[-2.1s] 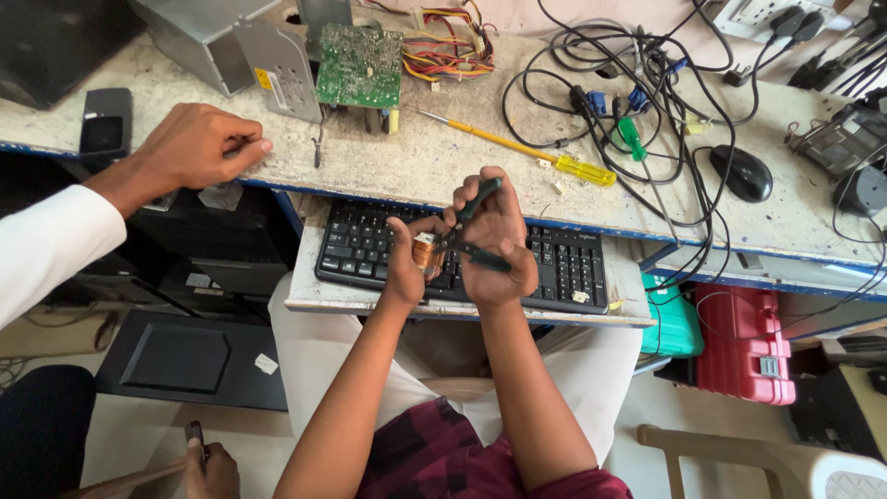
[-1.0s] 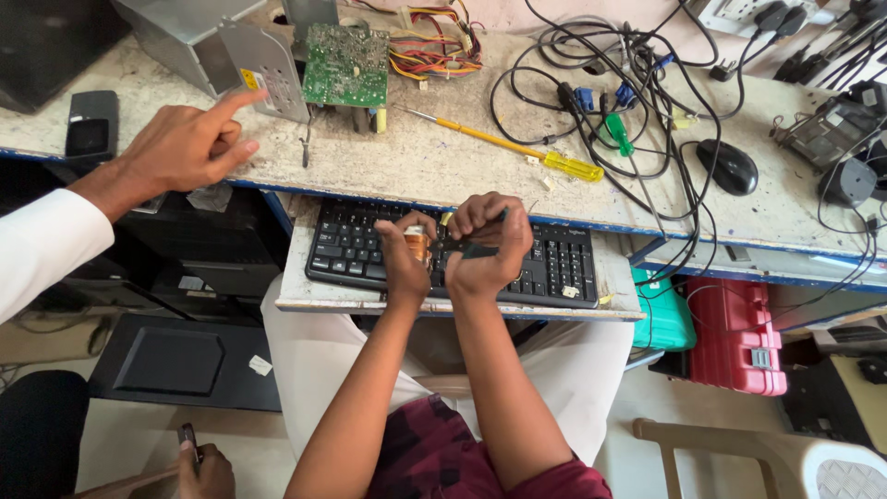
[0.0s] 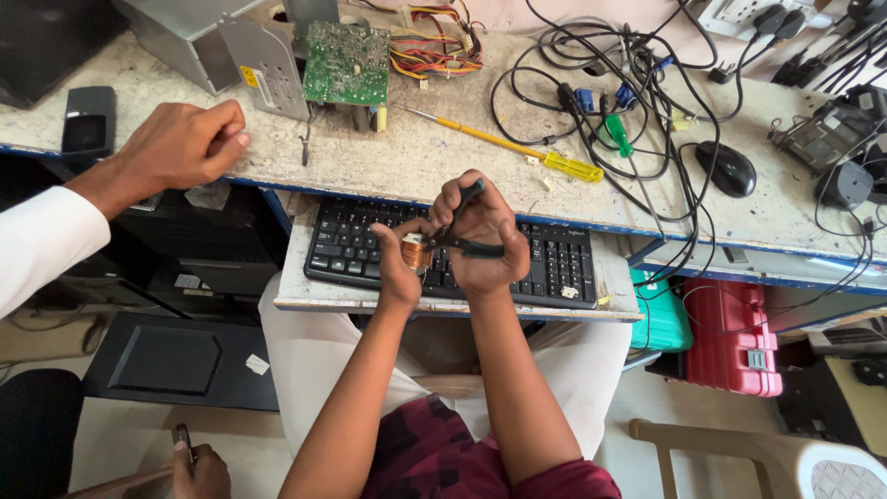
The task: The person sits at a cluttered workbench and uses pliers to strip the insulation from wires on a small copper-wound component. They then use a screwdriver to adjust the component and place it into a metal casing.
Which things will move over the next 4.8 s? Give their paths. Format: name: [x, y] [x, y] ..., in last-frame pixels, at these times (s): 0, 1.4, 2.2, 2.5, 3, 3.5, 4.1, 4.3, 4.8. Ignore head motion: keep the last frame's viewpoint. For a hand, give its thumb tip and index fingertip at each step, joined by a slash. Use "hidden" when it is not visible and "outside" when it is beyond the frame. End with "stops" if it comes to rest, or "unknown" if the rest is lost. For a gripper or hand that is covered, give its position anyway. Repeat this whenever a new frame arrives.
left hand: [372, 228]/[432, 238] [367, 230]/[431, 243] [377, 234]/[428, 232] [360, 233]/[411, 230] [404, 237]/[431, 239] [403, 247]/[426, 226] [412, 250]/[435, 245] [411, 249]/[435, 247] [399, 235]/[431, 243]
right hand: [511, 227]/[463, 185] [511, 240]/[470, 161] [504, 242]/[455, 199] [492, 243]/[466, 233] [512, 242]/[468, 155] [511, 244]/[447, 186] [525, 233]/[465, 187] [526, 228]/[471, 198] [520, 228]/[474, 216]

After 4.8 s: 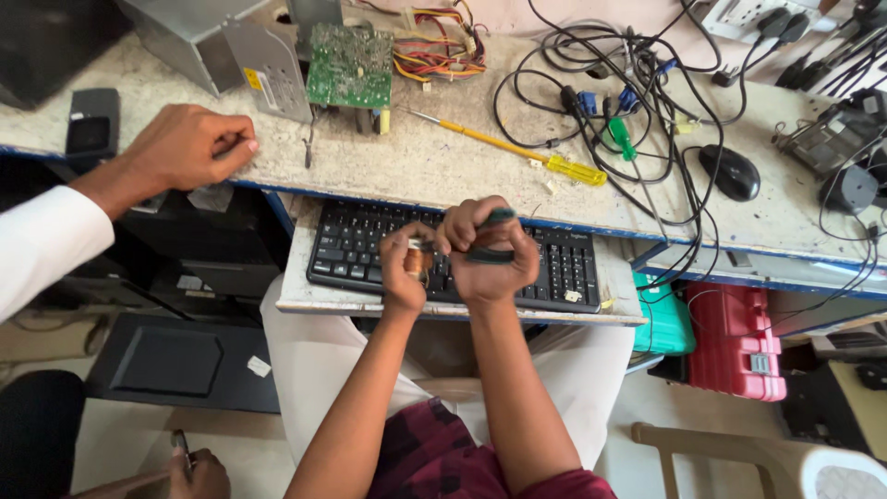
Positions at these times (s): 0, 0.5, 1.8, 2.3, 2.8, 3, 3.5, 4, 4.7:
left hand: [401, 237]/[433, 245] [411, 248]/[436, 244] [373, 240]/[432, 249] [371, 241]/[427, 248] [384, 247]/[438, 249] [385, 246]/[439, 244] [388, 246]/[442, 248] [384, 247]/[439, 244] [390, 242]/[439, 256]
right hand: [522, 230]/[477, 219] [523, 247]/[483, 164] [531, 235]/[487, 207] [534, 226]/[485, 208] [542, 215]/[482, 195] [539, 204]/[489, 206] [549, 212]/[482, 190] [548, 216]/[484, 214] [560, 217]/[503, 181]

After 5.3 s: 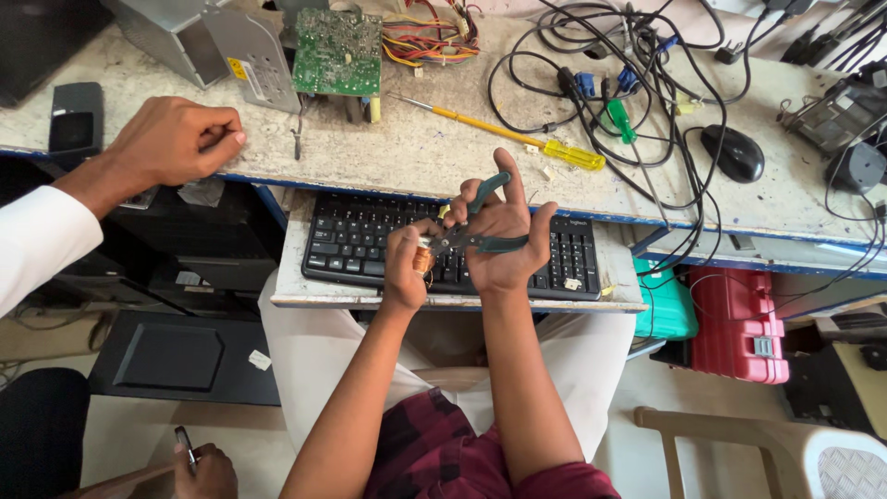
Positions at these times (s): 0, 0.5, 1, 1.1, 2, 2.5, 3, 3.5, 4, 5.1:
small copper-wound transformer: [423, 256] [425, 255] [421, 256] [421, 255] [427, 260] [423, 256] [409, 241] [414, 253] stops
green-handled cutting pliers: [477, 227] [470, 228] [475, 232] [473, 230] [471, 230] [477, 235] [481, 299] [470, 238] [467, 234] [479, 241]
left hand: [410, 230]/[439, 243] [421, 251]/[442, 230] [416, 251]/[440, 247] [415, 250]/[440, 245] [422, 256]/[449, 244] [420, 251]/[442, 249] [402, 234]/[422, 236] [406, 241]/[431, 242] [402, 242]/[427, 232] [399, 237]/[418, 236]
right hand: [561, 205]/[495, 149] [551, 217]/[471, 157] [547, 216]/[469, 198] [550, 220]/[468, 180] [546, 209]/[449, 190] [544, 210]/[480, 209] [537, 324]/[482, 284] [544, 246]/[490, 170] [543, 221]/[473, 182] [552, 217]/[495, 213]

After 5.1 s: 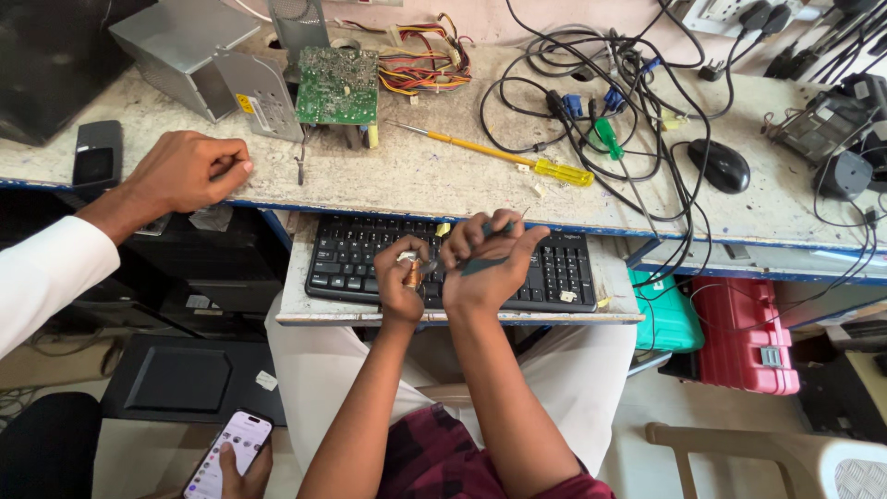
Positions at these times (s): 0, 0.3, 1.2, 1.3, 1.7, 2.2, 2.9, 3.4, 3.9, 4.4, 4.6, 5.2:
small copper-wound transformer: [410, 270] [402, 267] [402, 268] [401, 268] [402, 269] [403, 271] [415, 277] [417, 272] [420, 283] [444, 324] [451, 345] [445, 361]
green-handled cutting pliers: [477, 258] [475, 258] [449, 262] [448, 262] [451, 259] [466, 255] [454, 254] [466, 256] [490, 253] [528, 304] [548, 326] [547, 349]
left hand: [400, 256]/[420, 254] [283, 181]/[276, 186] [245, 167]/[236, 174] [244, 167]/[237, 174] [246, 167]/[237, 174] [245, 169]/[236, 175] [247, 167]/[238, 174] [250, 167]/[240, 173] [249, 168]/[240, 175] [244, 169]/[235, 174] stops
right hand: [547, 232]/[492, 230] [533, 241]/[488, 219] [419, 261]/[419, 255] [416, 259]/[419, 254] [423, 257]/[421, 255] [536, 256]/[494, 189] [516, 258]/[463, 193] [528, 232]/[466, 216] [594, 257]/[524, 176] [673, 345]/[576, 231] [702, 368]/[600, 256] [711, 410]/[604, 286]

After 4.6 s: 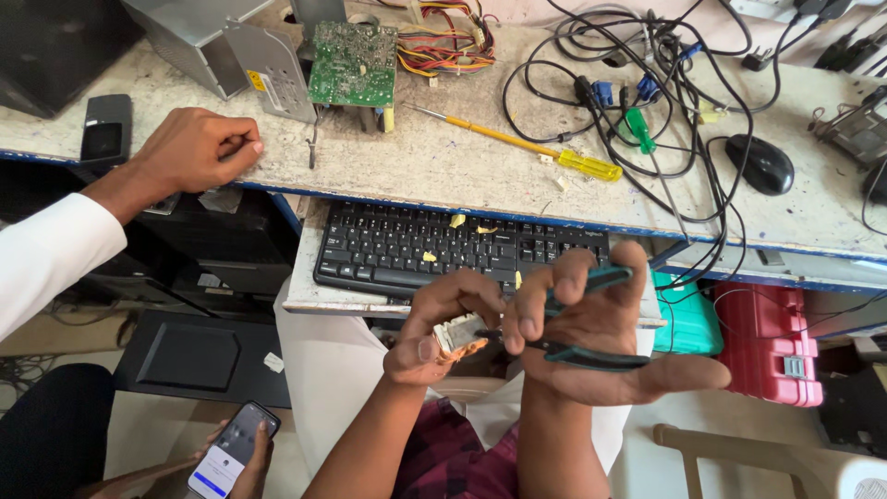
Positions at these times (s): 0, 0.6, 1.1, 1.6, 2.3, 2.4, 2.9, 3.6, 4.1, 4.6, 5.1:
small copper-wound transformer: [460, 337] [453, 352] [459, 350] [459, 358] [470, 368] [470, 363] [461, 248] [437, 169] [451, 170] [455, 171] [458, 174]
green-handled cutting pliers: [564, 328] [561, 350] [564, 350] [567, 353] [581, 350] [581, 348] hidden hidden [641, 172] stops
long yellow screwdriver: [535, 148] [535, 148] [535, 148] [535, 148] [535, 148] [535, 148] [535, 148] [533, 149] [619, 92] [749, 47] [607, 66]
left hand: [256, 148]/[246, 151] [254, 147]/[245, 154] [253, 148]/[245, 153] [251, 146]/[241, 152] [441, 357]/[479, 337] [430, 374]/[501, 340] [475, 267]/[453, 216] [439, 190]/[441, 145] [455, 194]/[448, 142] [453, 193]/[458, 151] [467, 193]/[462, 155]
right hand: [728, 383]/[626, 259] [735, 428]/[628, 292] [733, 434]/[623, 292] [741, 438]/[636, 301] [763, 421]/[663, 295] [766, 422]/[666, 292] [533, 226]/[616, 132] [584, 183]/[601, 161] [686, 89]/[707, 83] outside outside

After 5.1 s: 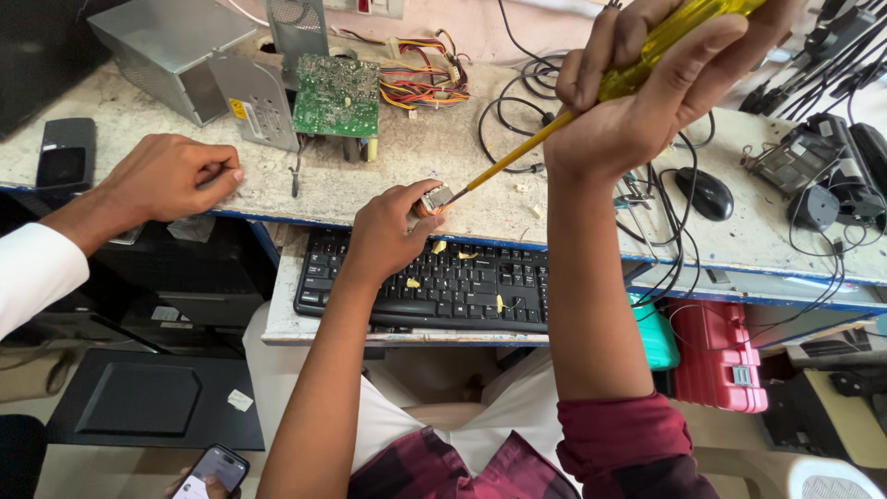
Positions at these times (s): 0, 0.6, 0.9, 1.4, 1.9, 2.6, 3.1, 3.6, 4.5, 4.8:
long yellow screwdriver: [582, 108] [580, 125] [566, 101] [538, 118] [569, 130] [423, 171] hidden hidden [526, 98] [573, 123]
right hand: [728, 54]/outside [734, 81]/[763, 15] [728, 15]/[627, 31] [675, 7]/[649, 9] [814, 51]/[722, 60] [574, 67]/[525, 118] [275, 67]/[322, 138] unknown

